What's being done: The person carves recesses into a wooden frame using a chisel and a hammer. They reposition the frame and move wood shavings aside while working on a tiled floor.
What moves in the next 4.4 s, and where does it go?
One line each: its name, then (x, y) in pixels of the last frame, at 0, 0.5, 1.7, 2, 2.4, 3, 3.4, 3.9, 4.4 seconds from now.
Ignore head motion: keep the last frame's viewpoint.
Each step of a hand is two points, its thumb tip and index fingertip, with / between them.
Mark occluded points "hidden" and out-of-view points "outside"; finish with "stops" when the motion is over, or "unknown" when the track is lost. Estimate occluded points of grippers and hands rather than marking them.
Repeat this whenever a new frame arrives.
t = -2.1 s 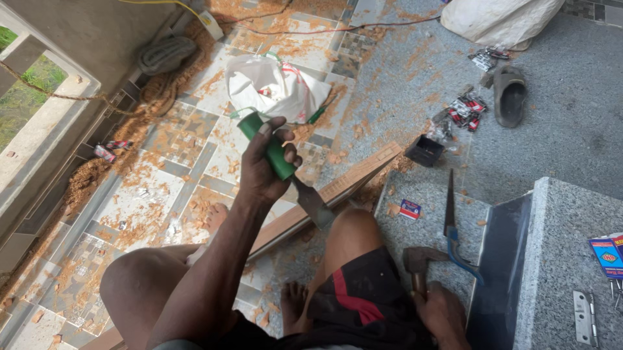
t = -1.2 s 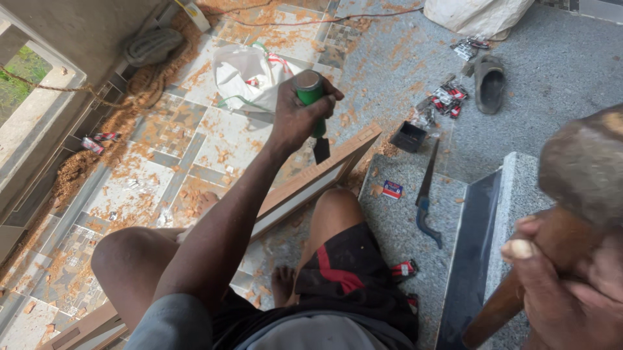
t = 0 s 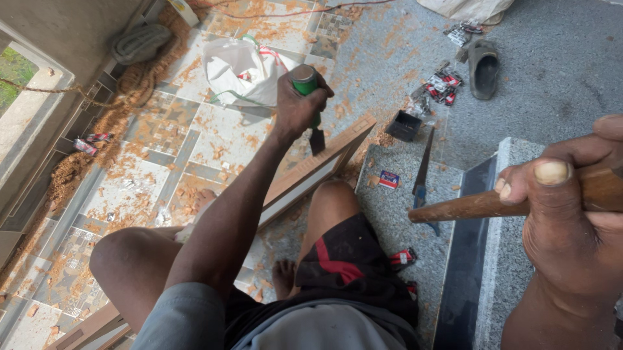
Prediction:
green-handled chisel: (310, 105) (304, 104) (307, 110) (307, 110) (313, 141) (301, 115) (300, 119) (291, 122) (290, 126)
adze-style hammer with wooden handle: (574, 190) (508, 170) (342, 60) (324, 73) (321, 95) (405, 81) (325, 94) (331, 83) (308, 96)
left hand: (324, 91)/(325, 87) (317, 91)/(321, 88) (321, 101)/(324, 97) (319, 103)/(325, 96) (333, 102)/(322, 87) (315, 107)/(317, 104) (317, 106)/(316, 95) (304, 114)/(307, 111) (304, 110)/(304, 110)
right hand: (549, 162)/(580, 136) (468, 153)/(480, 146) (341, 83)/(355, 44) (339, 78)/(346, 43) (338, 111)/(343, 95) (345, 42)/(362, 13) (337, 115)/(347, 93) (328, 106)/(336, 70) (325, 112)/(329, 93)

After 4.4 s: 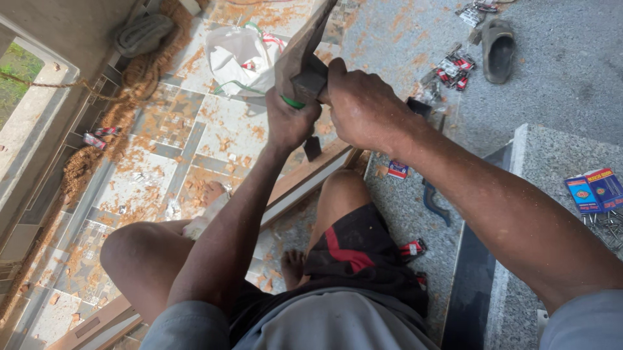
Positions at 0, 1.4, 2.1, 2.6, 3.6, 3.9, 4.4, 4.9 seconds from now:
green-handled chisel: (300, 117) (295, 122) (294, 115) (307, 142) (312, 116) (315, 109) (317, 107) (323, 105)
adze-style hammer with wooden handle: (317, 86) (308, 88) (364, 28) (319, 98) (335, 88) (355, 87) (339, 75) (350, 74)
left hand: (313, 100)/(314, 100) (306, 105)/(307, 102) (303, 107)/(307, 105) (312, 97)/(309, 93) (328, 99)/(323, 90) (338, 87)/(327, 78) (331, 94)/(330, 85) (342, 81)/(338, 76)
right hand: (336, 101)/(340, 81) (334, 107)/(333, 74) (351, 42)/(367, 1) (333, 119)/(335, 94) (348, 107)/(356, 85) (363, 107)/(369, 80) (352, 95)/(361, 74) (356, 96)/(364, 67)

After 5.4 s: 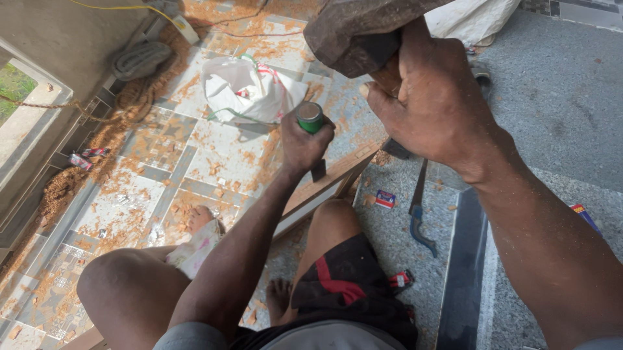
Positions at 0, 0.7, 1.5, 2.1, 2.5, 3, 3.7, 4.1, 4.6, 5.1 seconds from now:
green-handled chisel: (313, 136) (347, 187) (336, 149) (363, 150) (360, 148) (353, 144) (355, 144) (365, 147) (359, 141) (356, 145)
adze-style hammer with wooden handle: (385, 70) (382, 177) (487, 241) (465, 270) (459, 271) (454, 271) (433, 204) (422, 167) (535, 139) (489, 139)
left hand: (325, 129)/(326, 128) (367, 187)/(360, 169) (363, 153)/(355, 132) (389, 150)/(378, 141) (382, 150)/(375, 140) (378, 139)/(371, 127) (382, 141)/(373, 125) (383, 153)/(379, 136) (383, 140)/(381, 127) (379, 143)/(376, 130)
right hand: (367, 90)/(381, 32) (381, 193)/(390, 168) (455, 242)/(468, 236) (443, 269)/(453, 267) (436, 270)/(449, 272) (432, 271)/(444, 273) unknown

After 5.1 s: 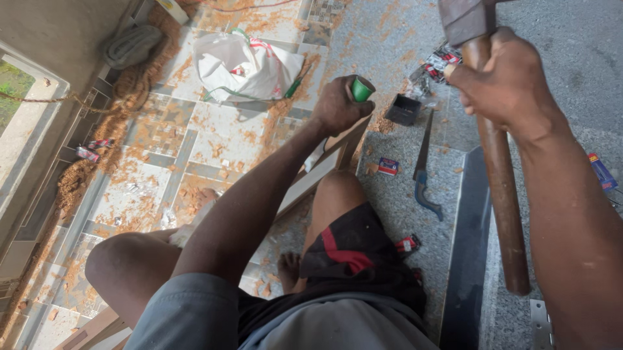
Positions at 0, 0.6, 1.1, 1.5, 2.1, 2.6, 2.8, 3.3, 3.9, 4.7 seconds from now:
green-handled chisel: (347, 111) (340, 115) (330, 117) (327, 124) (243, 157) (293, 129) (294, 134) (317, 150) (297, 143) (299, 143)
adze-style hammer with wooden handle: (484, 92) (455, 105) (399, 116) (383, 117) (351, 244) (350, 244) (347, 246) (347, 249) (356, 239) (364, 185)
left hand: (370, 107)/(367, 94) (364, 114)/(361, 100) (354, 118)/(348, 106) (352, 118)/(345, 107) (263, 138)/(254, 137) (321, 114)/(309, 110) (322, 123)/(310, 120) (332, 150)/(325, 140) (324, 138)/(311, 133) (326, 141)/(315, 135)
right hand: (452, 74)/(465, 60) (424, 101)/(438, 83) (390, 131)/(406, 113) (378, 134)/(395, 110) (344, 253)/(357, 241) (343, 258)/(356, 241) (340, 258)/(353, 242) (339, 260)/(352, 247) (347, 249)/(363, 233) (353, 197)/(362, 161)

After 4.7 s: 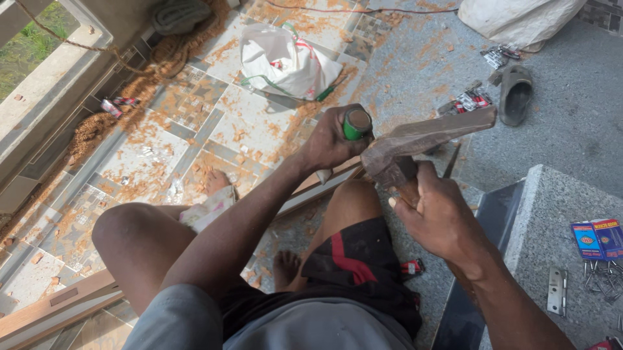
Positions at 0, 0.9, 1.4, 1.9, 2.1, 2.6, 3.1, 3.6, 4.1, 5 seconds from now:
green-handled chisel: (347, 138) (390, 122) (386, 119) (390, 116) (384, 115) (385, 117) (385, 120) (382, 124) (376, 125) (405, 176)
adze-style hammer with wooden handle: (407, 191) (422, 254) (417, 259) (430, 163) (436, 115) (491, 148) (528, 154) (485, 162) (453, 140) (454, 197)
left hand: (373, 142)/(364, 133) (419, 124)/(408, 115) (417, 120)/(405, 112) (420, 113)/(412, 101) (417, 112)/(410, 98) (412, 117)/(409, 106) (410, 122)/(408, 107) (407, 127)/(406, 114) (401, 129)/(398, 115) (419, 184)/(422, 166)
right hand: (395, 201)/(409, 167) (408, 261)/(426, 253) (405, 266)/(422, 257) unknown

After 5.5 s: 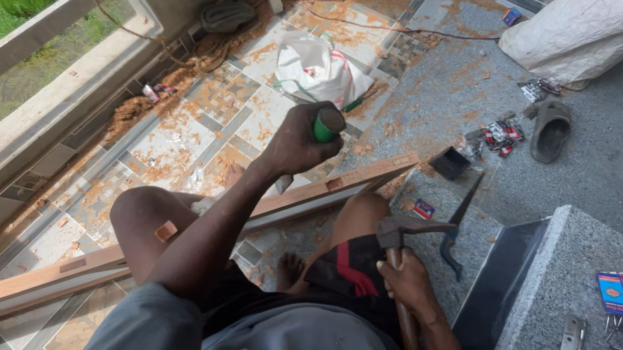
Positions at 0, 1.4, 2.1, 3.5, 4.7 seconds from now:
green-handled chisel: (315, 140) (392, 149) (394, 147) (384, 156) (379, 158)
adze-style hammer with wooden handle: (395, 261) (475, 227) (521, 176) (436, 165) (433, 207)
left hand: (340, 153)/(342, 138) (413, 153)/(409, 144) (414, 154)/(417, 142) (406, 158)/(408, 147) (392, 168)/(398, 153)
right hand: (380, 263)/(389, 260) (451, 222)/(473, 209) (495, 149)/(523, 140) (442, 176)/(463, 163) (417, 211)/(432, 205)

